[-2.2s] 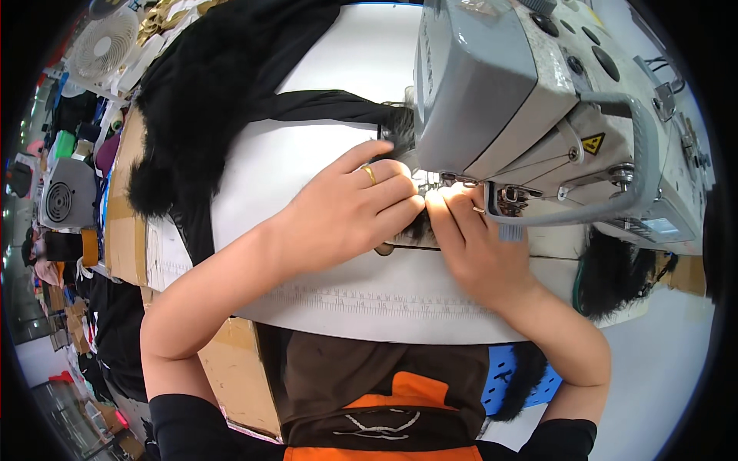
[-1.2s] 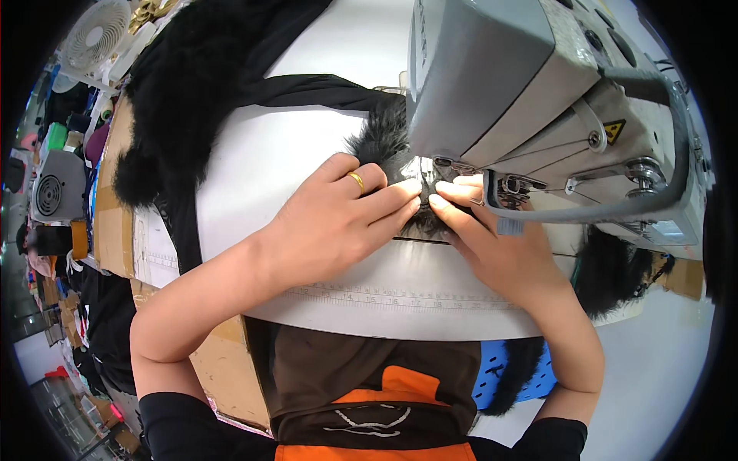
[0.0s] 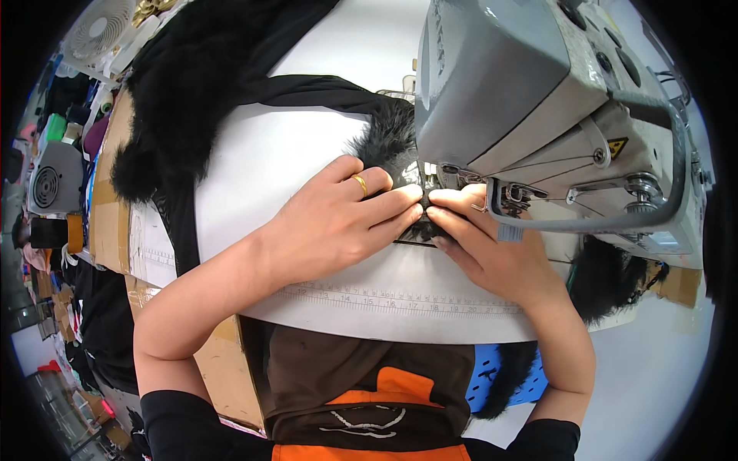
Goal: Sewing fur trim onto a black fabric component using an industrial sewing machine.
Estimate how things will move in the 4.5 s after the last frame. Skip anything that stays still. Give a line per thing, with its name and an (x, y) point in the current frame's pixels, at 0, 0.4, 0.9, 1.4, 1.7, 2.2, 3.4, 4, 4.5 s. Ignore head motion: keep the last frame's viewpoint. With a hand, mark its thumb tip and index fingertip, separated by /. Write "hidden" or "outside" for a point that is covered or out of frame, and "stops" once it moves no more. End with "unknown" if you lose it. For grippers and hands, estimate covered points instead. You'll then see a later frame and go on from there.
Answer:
black fur trim: (404, 171) (402, 154) (405, 148) (405, 146) (405, 147) (407, 142) (410, 216) (410, 214) (414, 209)
left hand: (380, 229)/(407, 209) (376, 207)/(403, 185) (379, 202)/(404, 182) (380, 200)/(402, 184) (382, 197)/(396, 185) (380, 195)/(392, 185) (374, 198)/(383, 195) (376, 206)/(386, 200) (375, 198)/(380, 188)
right hand: (450, 240)/(440, 213) (451, 220)/(436, 191) (453, 218)/(441, 190) (456, 214)/(449, 190) (453, 210)/(445, 185) (456, 208)/(448, 182) (443, 220)/(429, 202) (441, 223)/(427, 199) (433, 222)/(432, 198)

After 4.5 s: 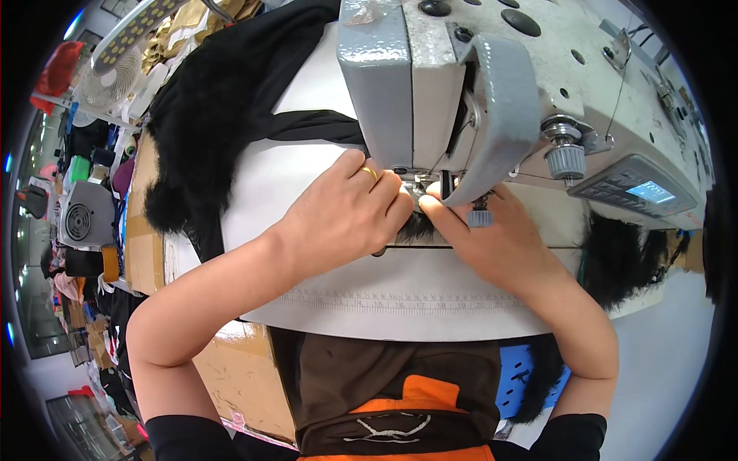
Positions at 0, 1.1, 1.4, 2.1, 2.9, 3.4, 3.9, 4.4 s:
black fur trim: (415, 217) (417, 222) (414, 220) (409, 225) (411, 223) (417, 211) (421, 210) (429, 206)
left hand: (378, 211)/(381, 201) (378, 215)/(391, 198) (372, 209)/(385, 193) (374, 217)/(381, 209) (376, 221)/(379, 216) (374, 211)/(374, 206) (375, 210)/(384, 202) (383, 201)/(388, 195)
right hand: (436, 227)/(432, 204) (446, 223)/(429, 208) (445, 227)/(431, 209) (445, 235)/(431, 211) (451, 237)/(431, 219) (444, 224)/(436, 206) (453, 213)/(449, 201) (472, 207)/(464, 191)

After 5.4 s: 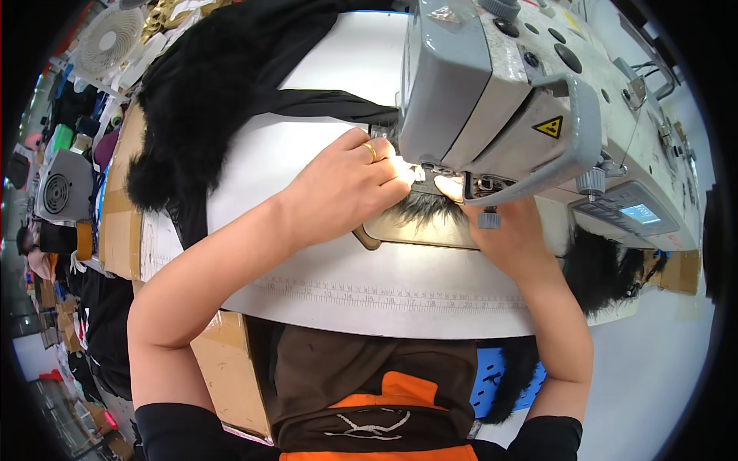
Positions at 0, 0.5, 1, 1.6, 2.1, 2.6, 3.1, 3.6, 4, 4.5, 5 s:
black fur trim: (424, 199) (417, 186) (416, 215) (413, 218) (418, 217) (421, 216) (430, 214) (439, 215) (439, 216) (427, 218) (424, 210)
black fabric garment piece: (317, 104) (315, 102) (322, 107) (317, 107) (315, 107) (309, 106) (304, 106) (301, 104) (306, 105) (308, 108) (320, 108)
left hand: (380, 194)/(385, 191) (379, 183)/(387, 172) (385, 210)/(402, 200) (384, 230)/(399, 205) (384, 229)/(394, 210) (391, 226)/(417, 201) (402, 223)/(414, 205) (408, 221)/(421, 205) (415, 220)/(417, 207) (403, 224)/(410, 209) (393, 225)/(407, 215)
right hand: (471, 205)/(455, 191) (467, 199)/(456, 188) (438, 228)/(426, 200) (446, 228)/(424, 206) (430, 231)/(434, 195) (446, 213)/(443, 198) (449, 204)/(447, 194) (456, 202)/(451, 187) (455, 203)/(456, 195) (441, 197)/(447, 195) (436, 185)/(450, 186)

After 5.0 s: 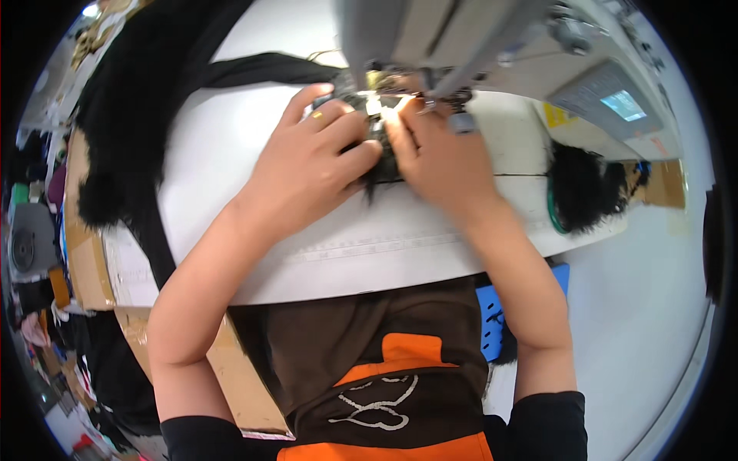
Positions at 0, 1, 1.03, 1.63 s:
black fur trim: (383, 150) (368, 144) stops
left hand: (353, 173)/(365, 158) (353, 110)/(339, 103) stops
right hand: (391, 122)/(405, 121) (396, 119)/(399, 108) (400, 115)/(404, 107) (377, 119)/(393, 113)

